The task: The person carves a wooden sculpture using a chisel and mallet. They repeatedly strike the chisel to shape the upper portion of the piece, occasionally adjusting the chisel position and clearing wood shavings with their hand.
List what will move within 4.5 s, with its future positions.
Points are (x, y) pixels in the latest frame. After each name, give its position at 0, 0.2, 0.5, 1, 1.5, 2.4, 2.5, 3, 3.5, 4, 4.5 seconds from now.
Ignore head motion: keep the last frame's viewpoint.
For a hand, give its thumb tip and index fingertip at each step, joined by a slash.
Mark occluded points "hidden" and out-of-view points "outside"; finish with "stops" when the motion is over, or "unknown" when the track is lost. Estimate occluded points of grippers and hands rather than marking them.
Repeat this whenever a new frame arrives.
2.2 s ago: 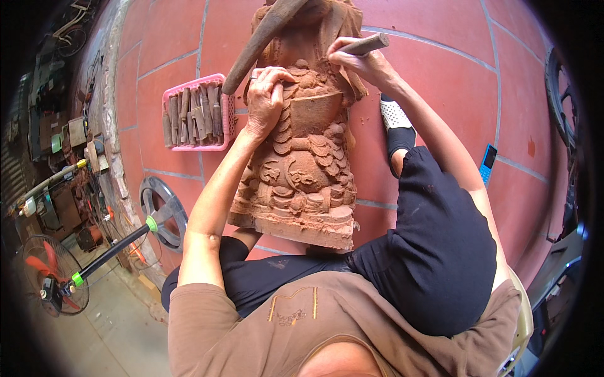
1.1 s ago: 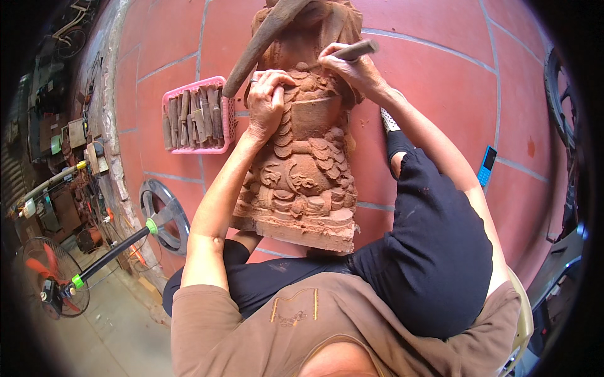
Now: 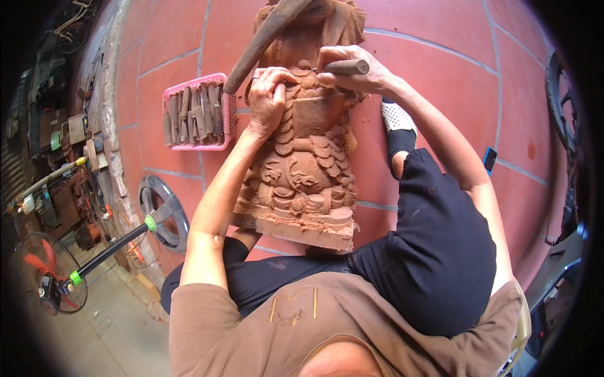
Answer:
wooden-handled carving chisel: (338, 68) (341, 56) (344, 65) (332, 55) (290, 53) (284, 51) (284, 51) (314, 36) (280, 55) (303, 42) (287, 60)
left hand: (281, 83)/(291, 81) (283, 82)/(292, 80) (282, 84)/(291, 81) (297, 69)/(297, 56) (312, 55)/(308, 56) (295, 45)/(295, 47) (294, 42)/(293, 45) (321, 32)/(315, 36) (277, 43)/(276, 44) (312, 33)/(308, 37) (286, 47)/(286, 52)
right hand: (323, 73)/(325, 66) (322, 65)/(327, 63) (335, 76)/(334, 71) (325, 72)/(321, 68) (375, 52)/(367, 44) (369, 78)/(362, 74) (373, 79)/(365, 75) (374, 84)/(365, 79) (367, 83)/(360, 79) (367, 83)/(360, 80) (372, 85)/(363, 82)

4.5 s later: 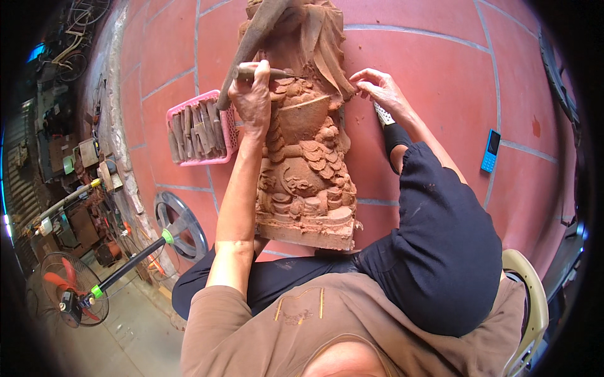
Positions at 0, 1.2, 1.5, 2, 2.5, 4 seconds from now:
wooden-handled carving chisel: (267, 73) (265, 71) (262, 56) (251, 47) (247, 35) (275, 52)
left hand: (264, 61)/(266, 65) (277, 62)/(274, 66) (270, 43)/(266, 49) (261, 36)/(258, 40) (260, 26)/(256, 30) (280, 42)/(275, 46)

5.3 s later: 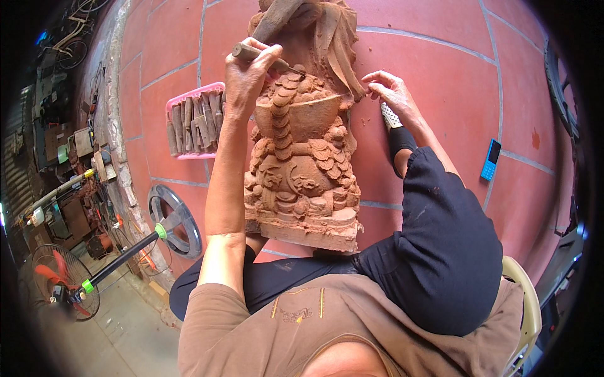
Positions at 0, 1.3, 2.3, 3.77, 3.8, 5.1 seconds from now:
wooden-handled carving chisel: (268, 60) (254, 79) (284, 90) (268, 61) (270, 60) (336, 45)
left hand: (280, 46)/(274, 54) (266, 72)/(266, 72) (306, 79)/(299, 81) (282, 51)/(282, 58) (287, 52)/(286, 59) (330, 52)/(330, 48)
right hand: (371, 85)/(363, 82) (371, 77)/(364, 74) (373, 82)/(365, 78) (376, 90)/(368, 87) (376, 91)/(369, 88) (331, 60)/(324, 40)

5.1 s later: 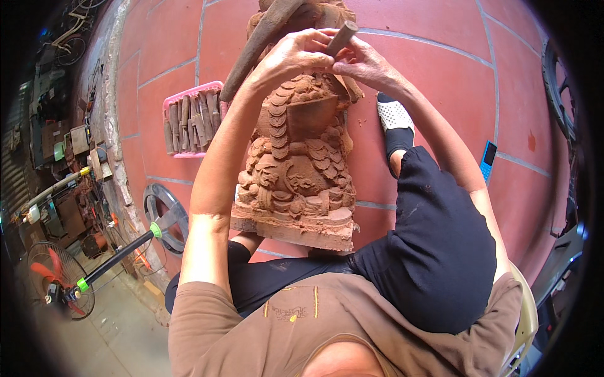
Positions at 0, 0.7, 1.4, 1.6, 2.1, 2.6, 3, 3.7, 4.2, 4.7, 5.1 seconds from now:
wooden-handled carving chisel: (335, 46) (362, 66) (362, 70) (352, 63) (354, 61) (357, 61) (343, 50) (345, 61) (352, 77) stops
long wooden club mallet: (257, 41) (261, 37) (244, 129) stops
left hand: (329, 52)/(329, 49) (270, 48)/(257, 29) (250, 154)/(244, 135) (255, 157)/(247, 136) (257, 153)/(247, 137) (259, 152)/(247, 137) (259, 151)/(248, 135) stops
right hand: (330, 61)/(323, 41) (355, 65)/(355, 63) (347, 67)/(353, 67) (340, 61)/(344, 63) (343, 57)/(346, 58) (342, 59)/(347, 62) (327, 58)/(335, 57) (333, 57)/(335, 58) (345, 73)/(350, 72) stops

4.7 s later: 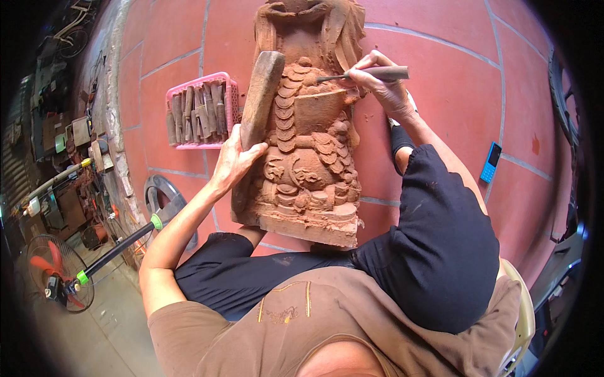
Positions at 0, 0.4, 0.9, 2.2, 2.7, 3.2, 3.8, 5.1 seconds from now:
wooden-handled carving chisel: (364, 75) (361, 75) (363, 72) (360, 69) (361, 57) (353, 46) (356, 39) (327, 25)
long wooden club mallet: (253, 124) (254, 124) (254, 124) (255, 122) (254, 124) (254, 124) (255, 123) (226, 125)
left hand: (265, 144)/(253, 127) (265, 144)/(256, 124) (264, 144)/(255, 125) (264, 145)/(255, 124) (265, 144)/(255, 124) (265, 144)/(254, 127) (266, 143)/(254, 127) (230, 158)/(224, 138)
right hand: (354, 72)/(360, 69) (353, 70)/(358, 69) (356, 66)/(362, 66) (352, 65)/(356, 65) (347, 56)/(351, 55) (340, 43)/(343, 45) (339, 40)/(342, 42) (315, 51)/(310, 43)

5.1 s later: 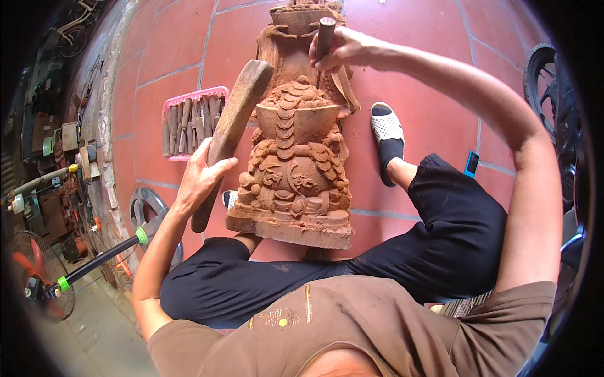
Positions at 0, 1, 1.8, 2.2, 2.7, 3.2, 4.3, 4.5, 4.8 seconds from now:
wooden-handled carving chisel: (323, 49) (314, 58) (286, 70) (282, 73) (284, 75) (289, 77) (314, 60) (313, 65) (307, 69)
long wooden club mallet: (226, 135) (239, 97) (227, 89) (221, 91) (234, 93) (242, 101) (237, 89) (240, 89) (251, 97)
left hand: (229, 165)/(222, 148) (245, 135)/(237, 113) (242, 126)/(227, 100) (238, 126)/(226, 105) (240, 132)/(227, 111) (247, 138)/(232, 114) (245, 131)/(230, 106) (247, 134)/(232, 107) (254, 136)/(239, 109)
right hand: (311, 71)/(307, 64) (312, 72)/(309, 56) (290, 83)/(284, 66) (289, 86)/(286, 75) (289, 88)/(284, 75) (292, 88)/(283, 74) (311, 74)/(310, 64) (308, 79)/(308, 66) (300, 81)/(299, 64)

